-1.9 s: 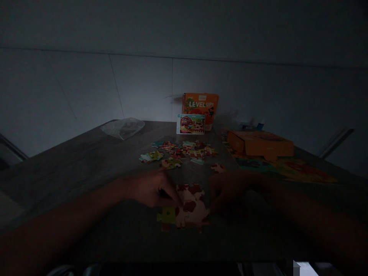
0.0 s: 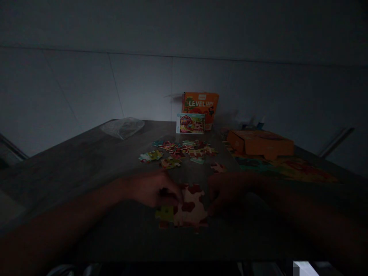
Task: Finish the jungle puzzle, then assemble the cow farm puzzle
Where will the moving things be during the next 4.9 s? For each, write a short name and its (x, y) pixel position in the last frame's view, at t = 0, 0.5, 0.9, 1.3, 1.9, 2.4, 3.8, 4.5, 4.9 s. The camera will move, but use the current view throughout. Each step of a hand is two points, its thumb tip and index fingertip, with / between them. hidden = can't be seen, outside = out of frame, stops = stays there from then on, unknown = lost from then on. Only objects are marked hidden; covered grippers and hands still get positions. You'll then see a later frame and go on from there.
left hand: (176, 205)/(182, 210) (177, 205)/(183, 213) (177, 205)/(182, 213) (182, 203)/(183, 206) (174, 163)/(171, 168) (163, 193)/(165, 186) (165, 191)/(165, 186) (167, 192)/(164, 187) (166, 166)/(155, 164)
right hand: (209, 217)/(228, 216) (210, 218)/(227, 217) (210, 218)/(227, 216) (209, 217)/(226, 215) (210, 211)/(217, 203) (203, 198)/(196, 185) (201, 197)/(192, 186) stops

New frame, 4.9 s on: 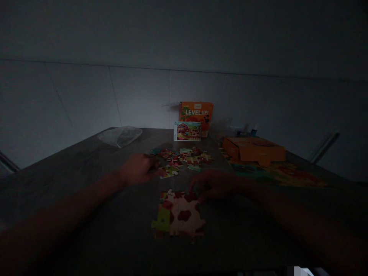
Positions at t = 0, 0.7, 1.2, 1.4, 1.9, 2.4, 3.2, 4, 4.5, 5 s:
light blue puzzle piece: hidden hidden hidden hidden (155, 156) (160, 170) (162, 165) (182, 182) stops
left hand: (164, 175)/(153, 173) (153, 164)/(146, 163) unknown
right hand: (199, 206)/(190, 194) (199, 206)/(190, 194) (198, 206)/(190, 194) (199, 205)/(190, 194) (199, 206)/(191, 195) (199, 206)/(190, 195) (199, 206)/(190, 194) (189, 187)/(196, 187) stops

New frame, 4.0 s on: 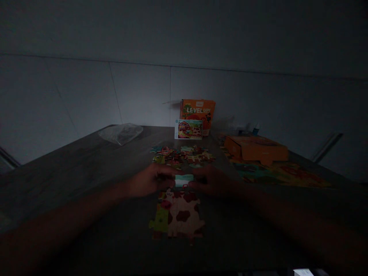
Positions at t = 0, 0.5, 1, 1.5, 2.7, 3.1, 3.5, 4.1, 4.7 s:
assembled cow puzzle section: (177, 214) (177, 214) (177, 214) (181, 202) (184, 200) stops
light blue puzzle piece: (183, 181) (185, 181) (185, 181) (187, 174) (213, 153) stops
pink and brown puzzle piece: hidden hidden hidden hidden (216, 175) (216, 175) (214, 178) (202, 188) (205, 188)
left hand: (176, 184)/(185, 179) (176, 185)/(183, 182) (175, 185)/(176, 188) (175, 188)/(180, 186) (169, 183)/(175, 174) (168, 180)/(175, 173) (177, 215)/(191, 204) (175, 210)/(186, 204) (174, 207)/(185, 203)
right hand: (190, 185)/(197, 186) (190, 187)/(199, 188) (191, 187)/(199, 188) (193, 180)/(201, 183) (218, 158)/(223, 162) (215, 166)/(218, 164) (221, 189)/(216, 176) (210, 202)/(209, 184) (213, 203)/(210, 185)

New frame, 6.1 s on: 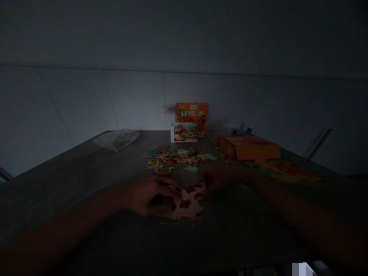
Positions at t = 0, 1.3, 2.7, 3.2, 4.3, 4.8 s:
pink and brown puzzle piece: (201, 191) (207, 201) (204, 202) (203, 201) (200, 202) (200, 203)
right hand: (205, 197)/(208, 187) (204, 204)/(215, 193) (216, 219)/(203, 194) (212, 219)/(201, 194) (208, 223)/(202, 196) (207, 224)/(210, 201)

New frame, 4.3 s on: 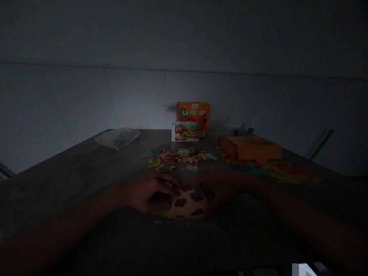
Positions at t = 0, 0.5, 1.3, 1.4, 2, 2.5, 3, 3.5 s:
left hand: (170, 207)/(182, 203) (170, 206)/(184, 202) (169, 205)/(182, 203) (170, 205)/(183, 203) (168, 177)/(171, 169) (161, 170)/(161, 166) (154, 169)/(157, 158) (154, 167)/(153, 158)
right hand: (209, 223)/(203, 195) (208, 224)/(211, 200) (205, 225)/(217, 205) (205, 225)/(216, 204) (197, 207)/(204, 195) (194, 204)/(203, 192) stops

